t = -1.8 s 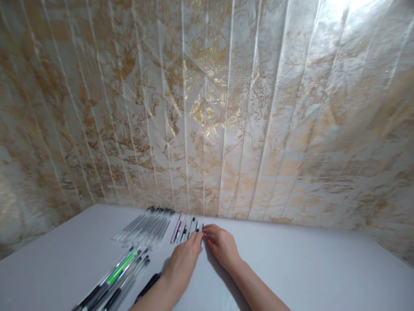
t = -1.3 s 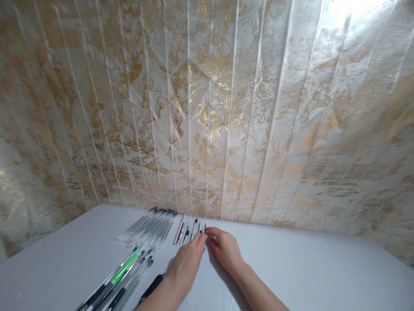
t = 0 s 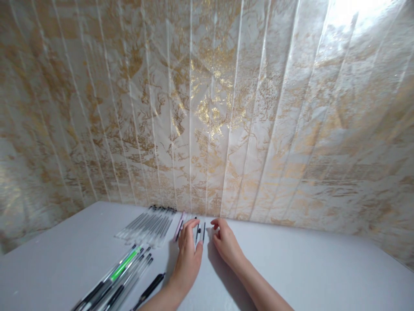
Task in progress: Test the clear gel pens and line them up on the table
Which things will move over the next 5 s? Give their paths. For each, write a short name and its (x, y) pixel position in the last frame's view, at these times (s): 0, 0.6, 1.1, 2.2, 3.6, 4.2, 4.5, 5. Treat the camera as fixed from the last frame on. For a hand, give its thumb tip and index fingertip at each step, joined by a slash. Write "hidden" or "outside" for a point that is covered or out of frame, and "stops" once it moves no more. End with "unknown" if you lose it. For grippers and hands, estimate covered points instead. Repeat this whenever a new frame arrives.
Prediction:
small black pen end cap: hidden (213, 231) (211, 229) (208, 224) stops
clear gel pen barrel: hidden hidden hidden hidden hidden (138, 270) (213, 242) (214, 239)
left hand: (197, 242)/(199, 224) (197, 244)/(200, 226) (197, 244)/(200, 226) (213, 262)/(215, 245) (204, 261)/(206, 254) (135, 273)/(138, 281) (203, 248)/(205, 247) (210, 244)/(214, 245)
right hand: (219, 238)/(211, 226) (219, 239)/(210, 230) (218, 240)/(208, 227) (217, 239)/(209, 223) (218, 237)/(209, 227) (218, 235)/(211, 225) (223, 215)/(219, 232) (217, 222)/(229, 235)

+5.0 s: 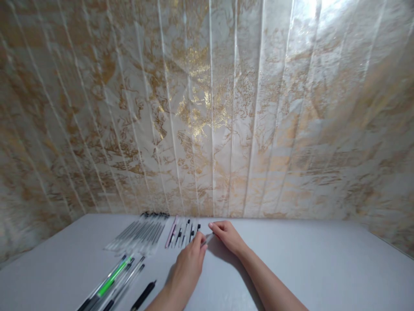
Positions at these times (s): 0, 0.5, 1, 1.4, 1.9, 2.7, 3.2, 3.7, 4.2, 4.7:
clear gel pen barrel: (206, 240) (207, 238) (217, 248) (220, 248) (221, 247) (218, 249) (217, 246) stops
left hand: (202, 245)/(206, 247) (202, 244)/(203, 248) (212, 253)/(214, 258) (212, 251)/(212, 264) (212, 251)/(211, 265) (211, 255)/(214, 249) (212, 253)/(214, 251) (213, 250)/(215, 258) (216, 242)/(215, 259) (216, 244)/(216, 253)
right hand: (208, 223)/(221, 235) (214, 218)/(225, 232) (228, 231)/(239, 245) (230, 229)/(241, 243) (231, 229)/(242, 243) (229, 230)/(240, 245) (230, 229)/(239, 243) (232, 228)/(236, 240) (233, 225)/(232, 234) (231, 227)/(226, 230)

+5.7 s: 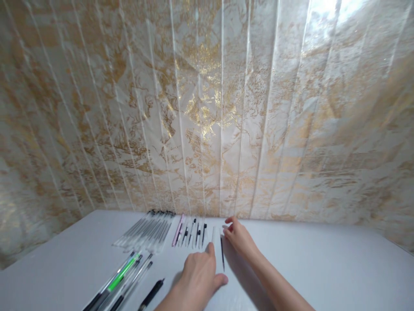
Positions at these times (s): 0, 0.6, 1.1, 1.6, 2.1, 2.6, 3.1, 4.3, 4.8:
clear gel pen barrel: (213, 238) (211, 234) (210, 231) stops
thin black pen refill: (223, 253) (215, 241) (212, 236) (211, 235) (211, 233) (211, 233) (211, 231) hidden (210, 235)
left hand: (219, 273)/(210, 245) (207, 256)/(211, 247) unknown
right hand: (227, 230)/(225, 227) (220, 240)/(217, 239) (220, 245)/(213, 236) (220, 242)/(213, 233) (220, 241)/(212, 231) (220, 241)/(213, 232) (220, 241)/(213, 232) (214, 250)/(208, 247) (228, 230)/(224, 221)

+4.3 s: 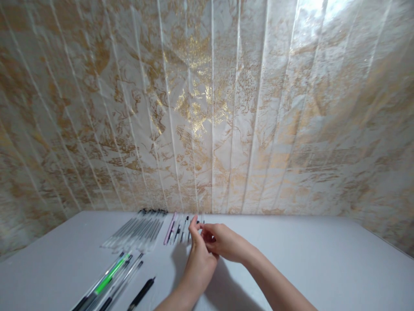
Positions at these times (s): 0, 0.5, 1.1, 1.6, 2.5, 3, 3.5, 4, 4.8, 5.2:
small black pen end cap: hidden hidden hidden (201, 247) (201, 248) (207, 235) (204, 234) stops
left hand: (216, 251)/(198, 218) (217, 269)/(224, 241) (203, 263)/(201, 232) (198, 261)/(193, 232) (198, 258)/(192, 232) (198, 259)/(193, 232) (199, 259)/(193, 232) (201, 260)/(194, 231) (201, 259)/(195, 231) (200, 265)/(206, 240)
right hand: (205, 247)/(199, 245) (220, 226)/(216, 217) (217, 239)/(208, 229) (218, 234)/(206, 229) (205, 244)/(207, 243) (215, 239)/(207, 234) (214, 237)/(206, 233) (209, 239)/(206, 240) (210, 236)/(206, 237) (210, 231)/(210, 233)

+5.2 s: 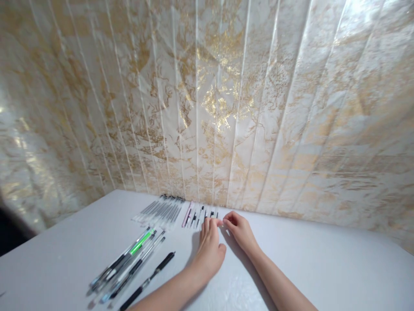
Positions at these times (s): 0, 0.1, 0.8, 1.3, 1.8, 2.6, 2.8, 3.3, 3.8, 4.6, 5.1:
clear gel pen barrel: hidden hidden (151, 256) (231, 253) (233, 257) (230, 255) (228, 255) (228, 255) (228, 254) (226, 248) (223, 244)
left hand: (215, 248)/(222, 227) (204, 249)/(215, 236) (142, 255)/(146, 254) (219, 260)/(227, 260) (227, 259)/(230, 272) (221, 255)/(221, 267) (221, 262)/(222, 260) (219, 261)/(222, 259) (217, 260)/(221, 262) (218, 251)/(227, 247) (219, 248)/(222, 250)
right hand: (225, 221)/(225, 223) (226, 219)/(227, 222) (240, 241)/(241, 245) (242, 242)/(252, 259) (244, 240)/(256, 257) (245, 242)/(255, 259) (244, 239)/(256, 259) (244, 240)/(256, 259) (243, 240)/(254, 259) (241, 243)/(238, 244) (245, 237)/(240, 239)

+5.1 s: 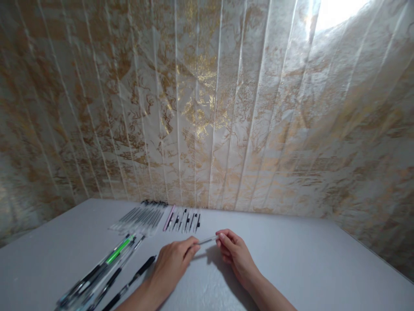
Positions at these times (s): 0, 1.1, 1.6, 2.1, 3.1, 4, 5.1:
clear gel pen barrel: (202, 242) (203, 224) (202, 221) (202, 218) hidden (202, 218) (202, 218)
left hand: (198, 246)/(201, 248) (204, 247)/(202, 233) (196, 233)/(199, 233) (198, 233)/(200, 226) (199, 220)/(196, 213) (198, 233)/(199, 217) (196, 239)/(205, 224)
right hand: (220, 233)/(218, 236) (219, 216)/(216, 216) (211, 224)/(206, 222) (211, 223)/(205, 220) unknown

